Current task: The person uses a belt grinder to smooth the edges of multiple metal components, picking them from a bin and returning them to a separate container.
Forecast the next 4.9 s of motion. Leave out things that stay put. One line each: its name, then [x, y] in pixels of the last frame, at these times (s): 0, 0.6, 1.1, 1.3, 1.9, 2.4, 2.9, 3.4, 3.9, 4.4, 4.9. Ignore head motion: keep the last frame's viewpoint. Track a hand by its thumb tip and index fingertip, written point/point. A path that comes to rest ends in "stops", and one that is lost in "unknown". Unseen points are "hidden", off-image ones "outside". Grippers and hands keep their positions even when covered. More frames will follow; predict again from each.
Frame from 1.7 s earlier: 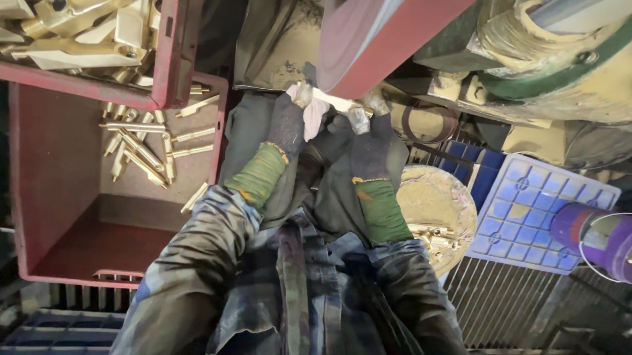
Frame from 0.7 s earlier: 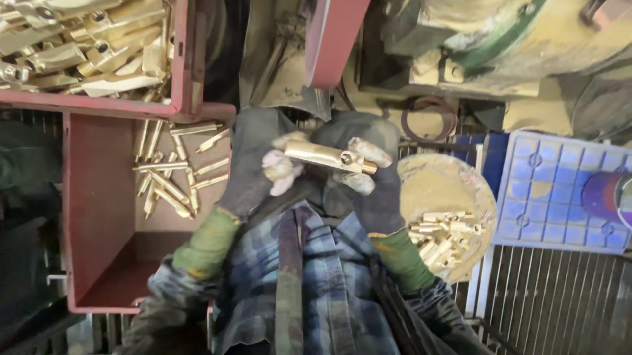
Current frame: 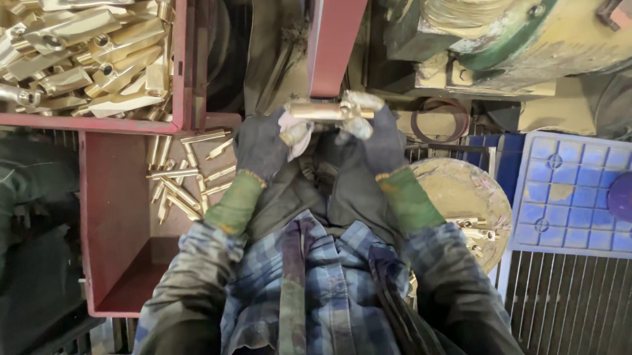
brass handle piece: [324, 110] [316, 97] [322, 111] [340, 135] [351, 133] [326, 96] [333, 103] [332, 102] [338, 107] [334, 183] [306, 110]
small pink cloth: [294, 133] [302, 128] [296, 132] [283, 153] [305, 156] [311, 132] [320, 133] [316, 131] [318, 128] [300, 156] [295, 123]
left hand: [299, 135]/[284, 114] [303, 110]/[304, 117] [299, 121]/[302, 119] [280, 144]/[284, 131] [314, 146]/[310, 128] [309, 119]/[307, 110] [321, 115]/[323, 115] [308, 122]/[307, 118] [321, 118]/[321, 118] [312, 154]/[314, 140] [296, 94]/[302, 96]
right hand: [355, 122]/[353, 100] [356, 100]/[348, 102] [345, 112]/[342, 103] [363, 133]/[359, 119] [381, 127]/[376, 99] [360, 87]/[350, 95] [362, 92]/[359, 101] [351, 87]/[350, 93] [359, 92]/[356, 103] [356, 155]/[328, 140] [340, 145]/[338, 128]

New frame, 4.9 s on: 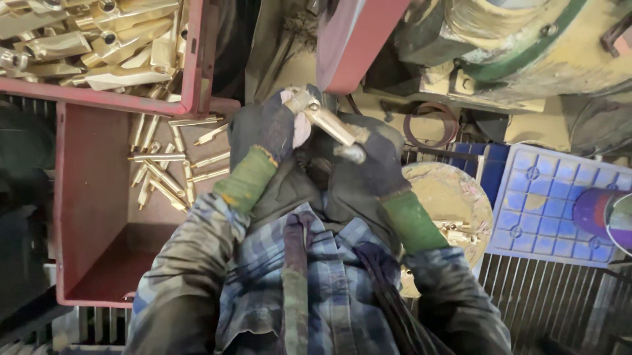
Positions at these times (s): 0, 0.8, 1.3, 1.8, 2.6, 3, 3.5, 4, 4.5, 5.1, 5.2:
brass handle piece: [324, 119] [298, 98] [313, 96] [324, 110] outside stops
brass handle piece: hidden hidden hidden hidden hidden hidden hidden hidden [457, 186] [341, 123] [339, 120]
small pink cloth: [299, 125] [294, 118] [308, 116] [297, 113] [275, 157] [255, 150] [257, 136] [266, 139] [270, 152] [326, 112] [326, 107]
left hand: [303, 96]/[309, 98] [285, 87]/[289, 89] [309, 102]/[302, 101] [308, 106]/[304, 96] [279, 146]/[268, 119] [262, 150]/[252, 137] [267, 138]/[258, 125] [272, 140]/[267, 127] [280, 152]/[283, 139] [340, 110]/[332, 105] [339, 106]/[334, 104]
right hand: [344, 150]/[343, 133] [331, 128]/[338, 125] [353, 130]/[358, 132] [374, 125]/[368, 117] [440, 217]/[437, 212] [438, 198]/[440, 194] [444, 210]/[444, 202] [419, 223]/[420, 220] [463, 190]/[454, 178] [337, 136]/[339, 98] [336, 131]/[338, 94]

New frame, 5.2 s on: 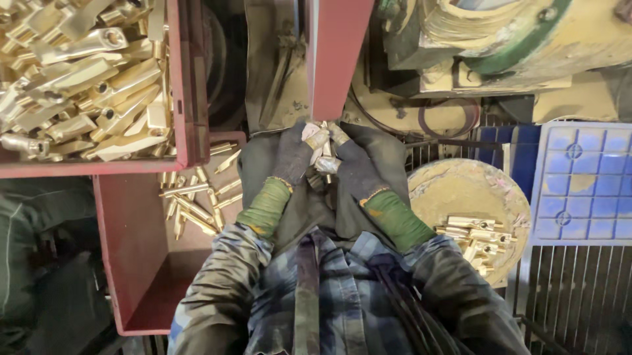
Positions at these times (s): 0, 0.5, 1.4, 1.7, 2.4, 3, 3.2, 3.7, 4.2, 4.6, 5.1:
brass handle piece: [326, 150] [324, 151] [315, 144] [313, 143] [321, 132] [331, 177] [335, 210] [332, 162] [325, 138] [337, 134] [331, 133]
small pink cloth: [312, 138] [311, 138] [291, 166] [292, 165] [298, 144] [298, 188] [255, 201] [302, 188] [312, 163] [322, 158] [320, 156]
left hand: [324, 136]/[320, 133] [321, 134]/[322, 132] [304, 159]/[290, 151] [301, 153]/[295, 159] [289, 123]/[294, 129] [295, 173]/[295, 169] [263, 204]/[257, 185] [310, 185]/[296, 170] [311, 153]/[306, 147] [322, 144]/[322, 141] [318, 144]/[317, 141]
right hand: [322, 163]/[321, 126] [319, 159]/[323, 127] [345, 135]/[337, 117] [342, 134]/[334, 124] [344, 139]/[346, 126] [355, 186]/[353, 171] [358, 223]/[361, 189] [366, 155]/[355, 133] [343, 144]/[342, 128] [360, 118]/[352, 121] [355, 115]/[347, 123]

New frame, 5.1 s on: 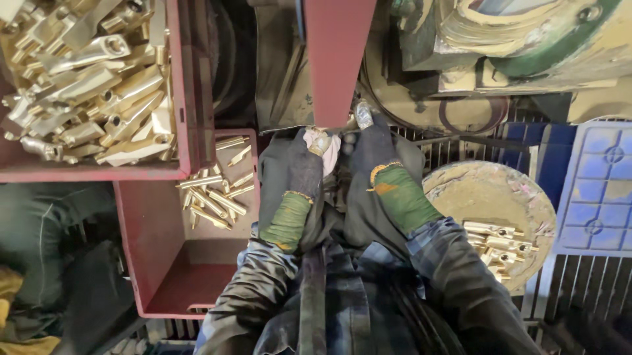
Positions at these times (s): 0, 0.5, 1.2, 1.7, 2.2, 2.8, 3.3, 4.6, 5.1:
brass handle piece: [338, 128] [342, 131] [329, 229] [314, 164] [314, 141] [318, 145] [310, 143] hidden hidden
small pink cloth: [327, 151] [330, 152] [292, 200] [288, 166] [295, 155] [301, 155] [302, 156] [247, 207] [237, 191]
left hand: [325, 139]/[324, 135] [326, 136]/[324, 143] [306, 199]/[314, 182] [288, 147]/[291, 142] [285, 126]/[289, 126] [288, 127]/[292, 124] [301, 143]/[295, 139] [258, 198]/[245, 173] [250, 189]/[235, 181]
right hand: [363, 111]/[355, 118] [367, 114]/[360, 123] [341, 223]/[315, 203] [331, 187]/[331, 171] [343, 160]/[342, 154] [339, 169]/[347, 162] [320, 166]/[327, 160] [433, 250]/[434, 248] [472, 218]/[484, 207]

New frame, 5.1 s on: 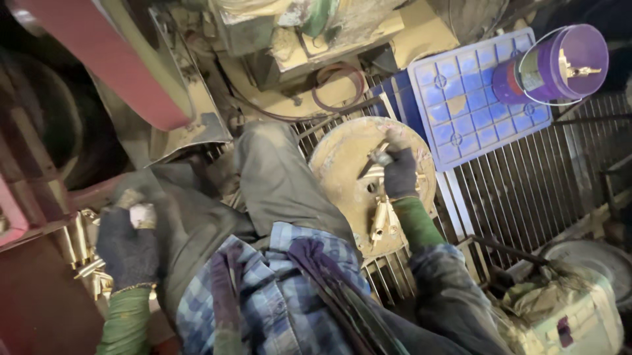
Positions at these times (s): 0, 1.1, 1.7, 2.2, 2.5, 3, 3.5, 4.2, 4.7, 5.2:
brass handle piece: [373, 161] [228, 156] [230, 157] [220, 153] [226, 168] [203, 144] [208, 137] [228, 126] [239, 206] [219, 158]
small pink cloth: [142, 215] [212, 160] [213, 153] [206, 171] [193, 207] [194, 173] [197, 160] [225, 145] [169, 227] [201, 189]
left hand: [156, 208]/[136, 207] [224, 153]/[220, 142] [220, 140]/[220, 142] [203, 164]/[207, 152] [208, 196]/[199, 165] [201, 160]/[186, 160] [185, 146]/[189, 156] [209, 129]/[222, 132] [180, 225]/[168, 209] [207, 184]/[190, 179]
right hand: [379, 152]/[384, 139] [234, 175]/[219, 146] [227, 164]/[216, 139] [240, 170]/[231, 137] [249, 168]/[237, 139] [228, 123]/[215, 113] [239, 129]/[233, 112] [233, 130]/[232, 124] [260, 217]/[261, 181] [247, 141]/[234, 122]

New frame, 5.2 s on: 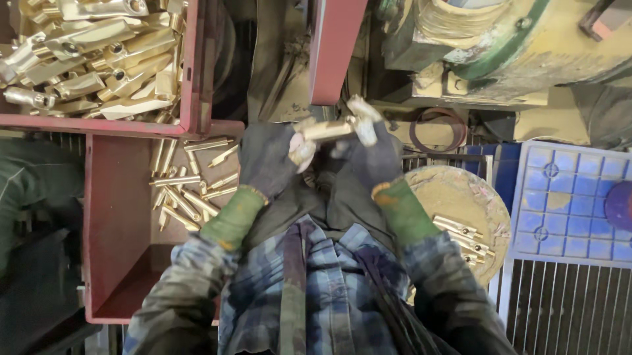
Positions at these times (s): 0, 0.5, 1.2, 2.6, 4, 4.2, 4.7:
brass handle piece: [329, 130] [326, 116] [329, 116] [317, 177] [315, 122] stops
small pink cloth: [300, 151] [312, 141] [315, 139] [282, 164] [302, 138] [307, 139] [302, 143]
left hand: [308, 148]/[295, 138] [314, 128]/[308, 125] [315, 126]/[314, 129] [296, 149]/[287, 143] [287, 107]/[295, 104] [305, 124]/[299, 119] [301, 125]/[294, 124]
right hand: [362, 125]/[354, 105] [351, 111]/[347, 102] [346, 111]/[345, 107] [336, 181]/[320, 147] [329, 145]/[339, 139] [328, 146]/[334, 137] [337, 146]/[338, 131]

